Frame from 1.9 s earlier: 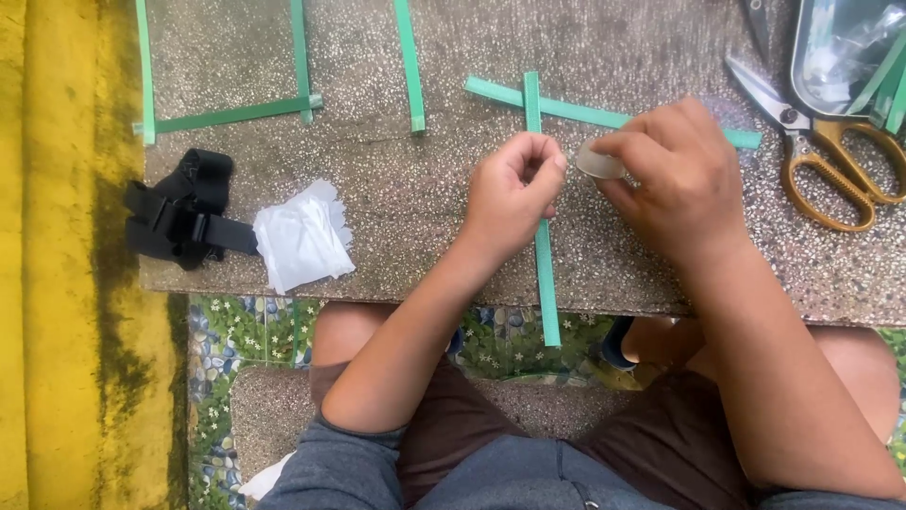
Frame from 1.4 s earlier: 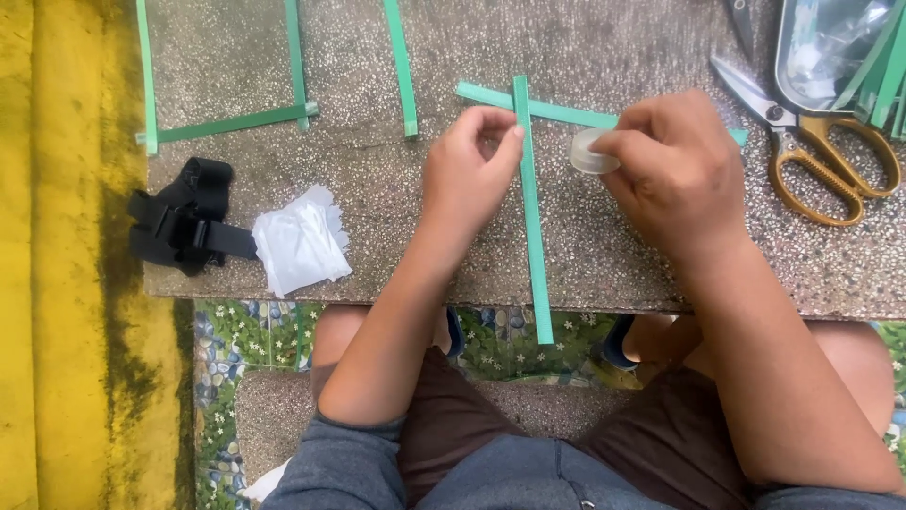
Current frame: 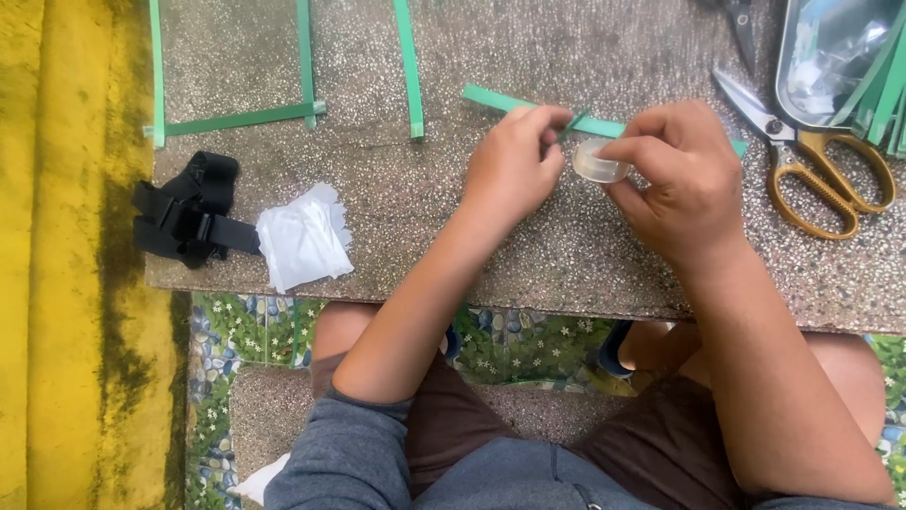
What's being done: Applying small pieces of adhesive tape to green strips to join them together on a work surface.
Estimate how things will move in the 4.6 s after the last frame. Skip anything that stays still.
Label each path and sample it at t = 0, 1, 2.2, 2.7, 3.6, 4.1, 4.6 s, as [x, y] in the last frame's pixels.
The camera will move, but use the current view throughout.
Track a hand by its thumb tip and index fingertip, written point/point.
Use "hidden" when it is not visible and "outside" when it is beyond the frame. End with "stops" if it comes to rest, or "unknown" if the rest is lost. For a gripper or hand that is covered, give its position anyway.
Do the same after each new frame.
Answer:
clear tape roll: [600, 160] [610, 155] [617, 150] [616, 149] [616, 150] [615, 150] [607, 153]
green plastic strip: [561, 139] [528, 248] [535, 245] [533, 245] [527, 249] [529, 248] [538, 259]
left hand: [554, 148]/[570, 122] [569, 166]/[579, 154] [568, 162]/[580, 143] [580, 175]/[580, 140] [568, 172]/[577, 135] [570, 171]/[580, 132] [568, 159]/[587, 173]
right hand: [584, 154]/[610, 150] [595, 146]/[619, 140] [615, 138]/[626, 139] [607, 137]/[625, 138] [603, 136]/[627, 140] [604, 137]/[624, 140] [608, 144]/[618, 145]

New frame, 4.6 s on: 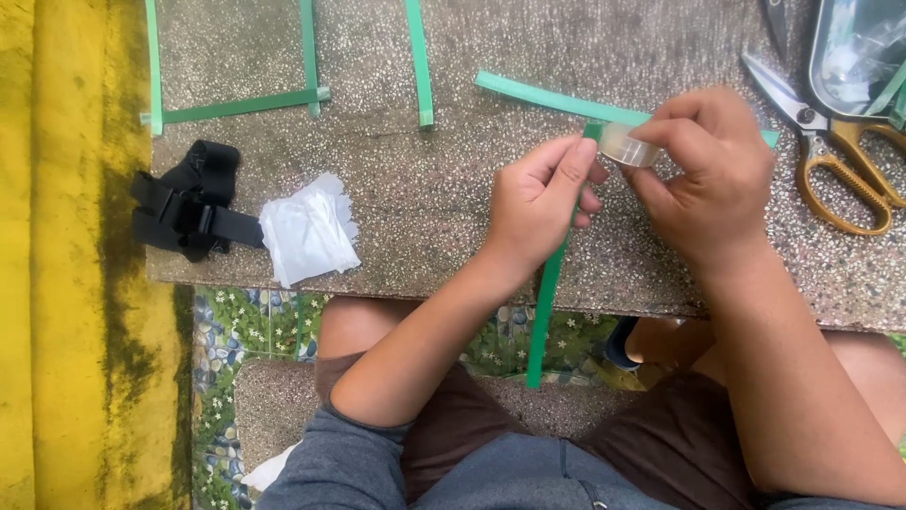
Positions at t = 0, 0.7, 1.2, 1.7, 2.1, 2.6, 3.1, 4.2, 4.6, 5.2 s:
clear tape roll: [628, 144] [624, 147] [617, 151] [612, 154] [610, 156] [611, 153] [622, 144] [620, 141] [620, 141] [633, 140]
green plastic strip: [555, 256] [546, 257] [542, 261] [532, 265] [533, 267] [533, 259] [524, 258] [526, 242] [531, 240] [538, 223]
left hand: [589, 151]/[607, 165] [589, 151]/[594, 139] [583, 145]/[578, 168] [583, 143]/[572, 173] [579, 143]/[570, 174] [571, 139]/[566, 174] [585, 172]/[581, 158] [580, 150]/[598, 156] [579, 149]/[598, 156] [564, 149]/[594, 146]
right hand: [630, 134]/[641, 135] [617, 135]/[637, 139] [611, 138]/[630, 143] [600, 145]/[626, 147] [602, 145]/[624, 149] [613, 147]/[629, 148] [625, 145]/[644, 139] [621, 142]/[634, 136] [623, 141]/[637, 139] [636, 135]/[643, 137]

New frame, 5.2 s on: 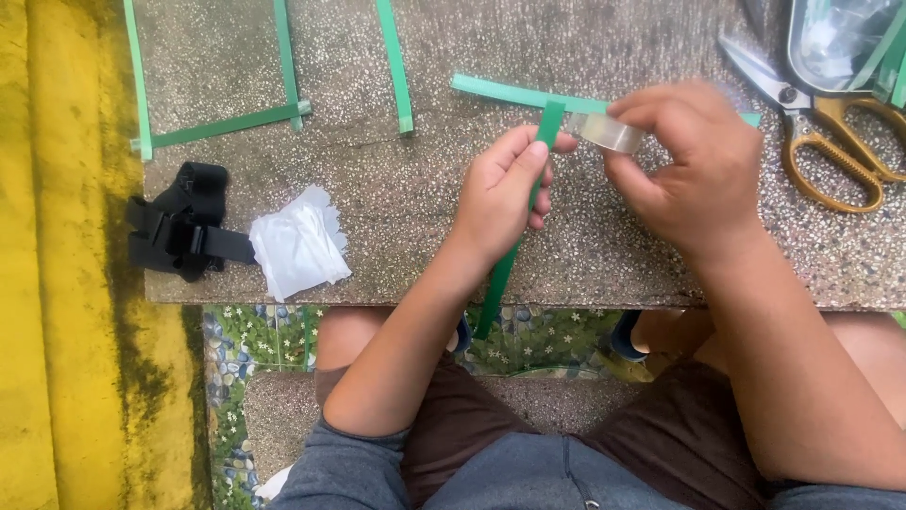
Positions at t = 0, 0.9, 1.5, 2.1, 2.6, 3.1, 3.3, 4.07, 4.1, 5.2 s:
clear tape roll: [610, 133] [607, 135] [603, 138] [601, 139] [594, 145] [593, 147] [595, 147] [597, 139] [599, 139] [582, 153]
green plastic strip: [522, 222] [541, 228] [538, 230] [538, 231] [533, 236] [535, 237] [541, 238] [564, 238] [563, 238] [520, 271]
left hand: [542, 147]/[572, 142] [559, 157]/[570, 134] [554, 149]/[565, 141] [554, 144]/[563, 147] [549, 144]/[553, 162] [550, 148]/[552, 170] [555, 149]/[558, 167] [573, 159]/[556, 115] [572, 158]/[554, 114] [551, 141]/[559, 150]
right hand: [612, 128]/[619, 129] [608, 132]/[615, 133] [604, 136]/[610, 134] [599, 137]/[607, 134] [599, 142]/[604, 137] [591, 143]/[600, 140] [595, 143]/[599, 138] [591, 139]/[603, 133] [592, 138]/[604, 132] [576, 150]/[587, 145]

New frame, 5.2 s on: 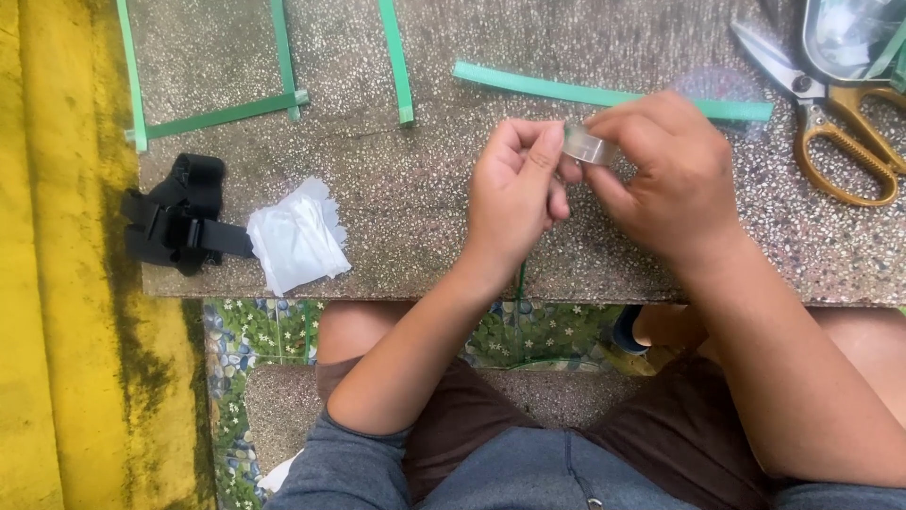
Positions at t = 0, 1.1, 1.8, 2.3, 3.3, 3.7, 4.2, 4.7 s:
clear tape roll: [589, 144] [601, 138] [598, 139] [605, 138] stops
green plastic strip: [524, 266] [517, 275] [524, 266] [522, 263] [522, 263] [523, 262] [524, 247] [563, 136]
left hand: [557, 132]/[565, 141] [565, 158]/[582, 146] [560, 151]/[575, 138] [555, 149]/[567, 134] [555, 150]/[572, 135] [559, 150]/[575, 137] [578, 156]/[568, 123] [568, 155]/[559, 112]
right hand: [582, 142]/[594, 136] [601, 134]/[616, 132] [600, 136]/[620, 138] [612, 137]/[630, 134] [621, 134]/[632, 131] [621, 133]/[633, 127] [617, 131]/[632, 130] [606, 132]/[628, 138]

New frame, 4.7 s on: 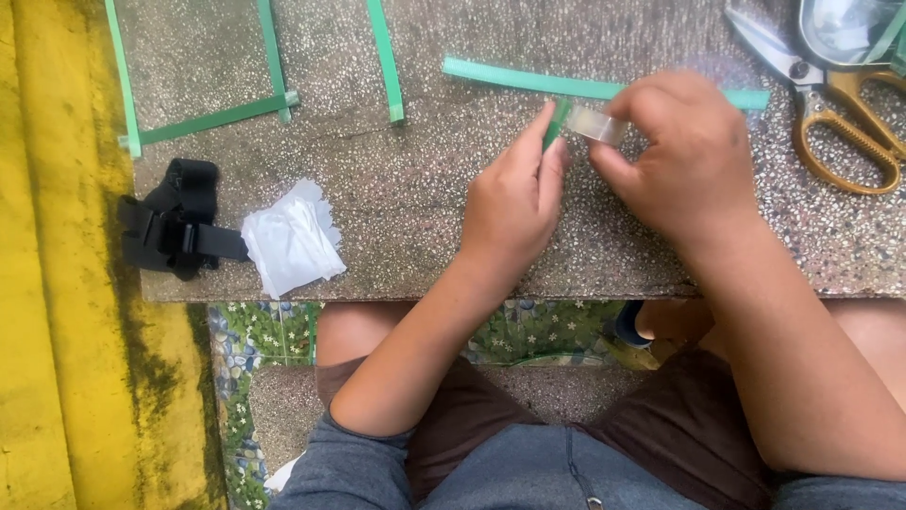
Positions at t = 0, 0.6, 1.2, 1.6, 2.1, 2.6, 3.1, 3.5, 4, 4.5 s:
green plastic strip: [553, 130] [519, 247] [522, 240] [521, 243] [522, 256] [529, 261] [525, 260] [524, 260] [522, 236] [514, 236]
left hand: [559, 150]/[549, 106] [556, 144]/[569, 136] [549, 140]/[563, 143] [551, 141]/[563, 143] [583, 146]/[579, 133] [552, 137]/[567, 149] [552, 140]/[569, 139] [555, 141]/[571, 141] [580, 154]/[586, 164] [547, 141]/[571, 163]
right hand: [597, 124]/[620, 131] [602, 126]/[619, 123] [615, 123]/[628, 123] [617, 126]/[630, 119] [607, 128]/[624, 125] stops

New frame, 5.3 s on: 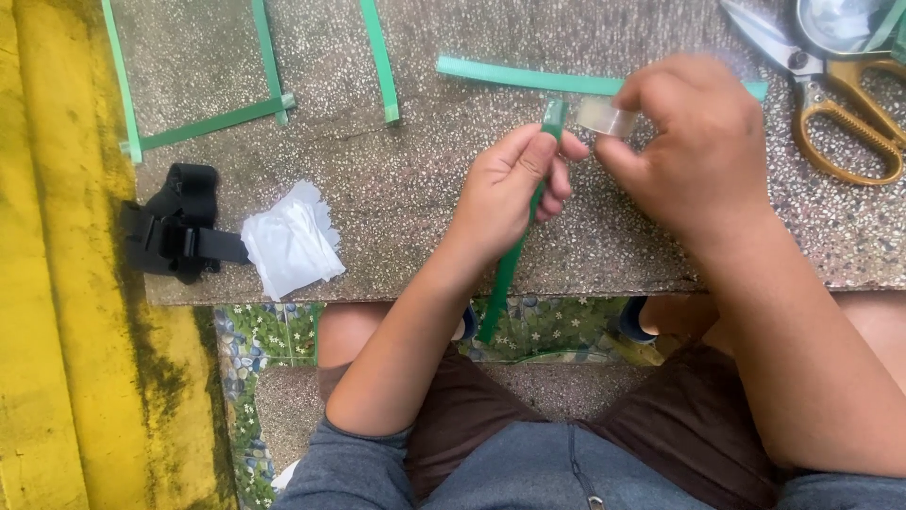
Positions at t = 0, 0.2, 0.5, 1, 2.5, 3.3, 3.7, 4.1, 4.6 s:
green plastic strip: [524, 227] [515, 241] [516, 252] [518, 258] [515, 255] [514, 251] [562, 127] [554, 124] [553, 121]
left hand: [552, 138]/[582, 156] [562, 138]/[557, 163] [552, 143]/[576, 166] [549, 138]/[572, 162] [550, 139]/[574, 160] [563, 148]/[584, 148] [554, 140]/[569, 162] [553, 148]/[568, 168] [549, 141]/[570, 159]
right hand: [610, 120]/[631, 113] [606, 122]/[625, 119] [587, 128]/[615, 123] [590, 124]/[622, 128] [598, 123]/[626, 125] [579, 124]/[629, 121] [602, 120]/[623, 123] [577, 125]/[615, 127] [561, 135]/[617, 128]

